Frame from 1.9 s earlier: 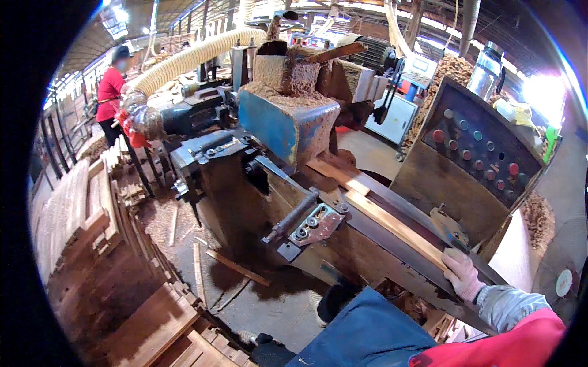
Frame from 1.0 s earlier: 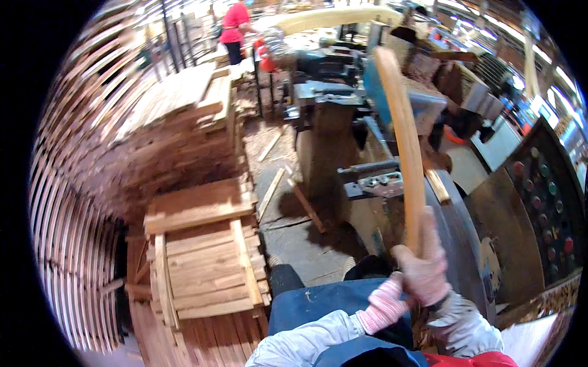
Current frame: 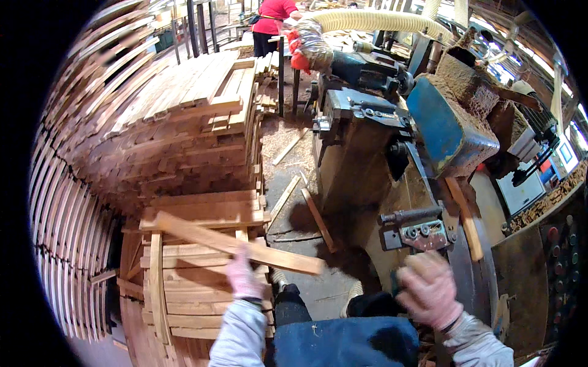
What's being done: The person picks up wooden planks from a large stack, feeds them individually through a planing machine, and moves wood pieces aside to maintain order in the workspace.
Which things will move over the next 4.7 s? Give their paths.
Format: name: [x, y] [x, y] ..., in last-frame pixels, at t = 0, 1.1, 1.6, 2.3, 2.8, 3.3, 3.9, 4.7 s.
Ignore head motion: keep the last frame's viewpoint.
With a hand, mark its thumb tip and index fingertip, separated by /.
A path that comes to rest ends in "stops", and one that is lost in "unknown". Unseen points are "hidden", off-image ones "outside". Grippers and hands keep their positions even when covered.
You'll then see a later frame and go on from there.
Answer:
wooden plank: [239, 244] [472, 226] [461, 195] hidden hidden hidden hidden hidden
wooden plank: [206, 220] [507, 181] [488, 295] [471, 226] hidden hidden hidden hidden
wooden plank: hidden [200, 228] [225, 279] [432, 239] [476, 267] [467, 221] hidden hidden
wooden plank: hidden hidden hidden hidden [527, 260] [496, 238] [466, 227] [446, 189]
wooden plank: hidden hidden [197, 210] [197, 210] [197, 214] [213, 239] [259, 255] [470, 293]
left hand: [242, 243]/[243, 242] [202, 220]/[201, 223] [237, 279]/[239, 273] [449, 308]/[441, 287] [202, 212]/[202, 225] [215, 235]/[216, 236] [304, 294]/[294, 282] [221, 210]/[225, 213]
right hand: [409, 294]/[413, 268] [484, 270]/[504, 252] [469, 364]/[480, 348] [453, 350]/[473, 320] [491, 331]/[510, 315] [479, 325]/[495, 304] [479, 293]/[482, 277] outside/[490, 350]

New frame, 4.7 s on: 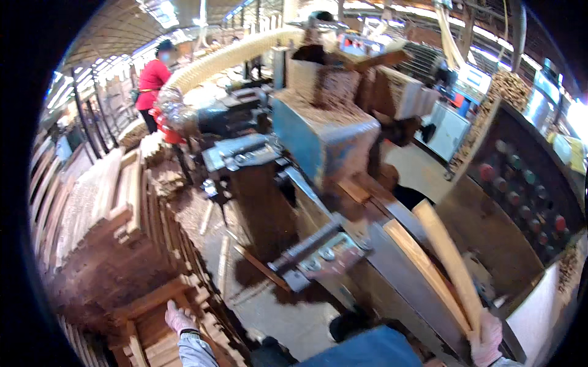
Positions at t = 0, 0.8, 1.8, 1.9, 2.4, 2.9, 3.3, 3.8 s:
wooden plank: [427, 275] [363, 200] hidden hidden hidden hidden hidden hidden
wooden plank: [452, 261] [436, 296] [361, 196] [361, 196] hidden hidden hidden hidden
wooden plank: [152, 301] [162, 300] [426, 309] [443, 303] [386, 223] [376, 194] hidden hidden
wooden plank: hidden hidden [438, 295] [457, 292] [410, 148] [456, 296] [394, 217] [386, 204]
wooden plank: outside outside outside outside [140, 363] [160, 352] [195, 330] [466, 301]
left hand: [169, 300]/[174, 302] [155, 298]/[166, 293] [297, 327]/[274, 311] [217, 343]/[194, 336] outside outside outside/[233, 354] [365, 347]/[339, 326]
right hand: [473, 334]/[484, 311] [472, 347]/[476, 330] [472, 348]/[480, 323] [480, 349]/[488, 329] [436, 247]/[446, 223] [469, 348]/[475, 332] [420, 264]/[422, 242] [470, 354]/[481, 324]

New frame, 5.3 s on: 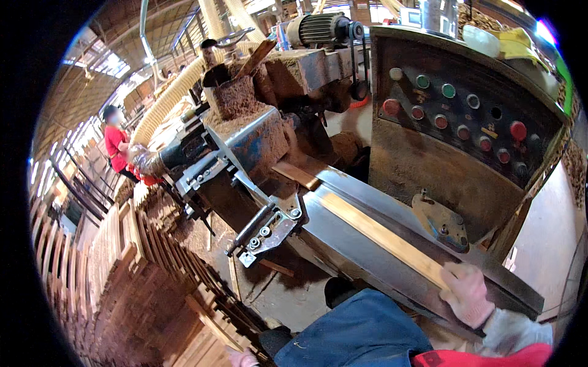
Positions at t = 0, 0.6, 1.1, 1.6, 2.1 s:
wooden plank: [386, 239] [319, 203] [319, 203] hidden hidden
wooden plank: [215, 328] [230, 279] [398, 246] [326, 190] [290, 174]
wooden plank: hidden outside [406, 234] [261, 197] [381, 243]
left hand: [248, 349]/[225, 348] [275, 307]/[265, 298] [277, 348]/[265, 347] outside outside
right hand: [443, 293]/[442, 271] [342, 257]/[329, 234] [471, 287]/[471, 264] [376, 209]/[371, 186] [463, 280]/[455, 264]

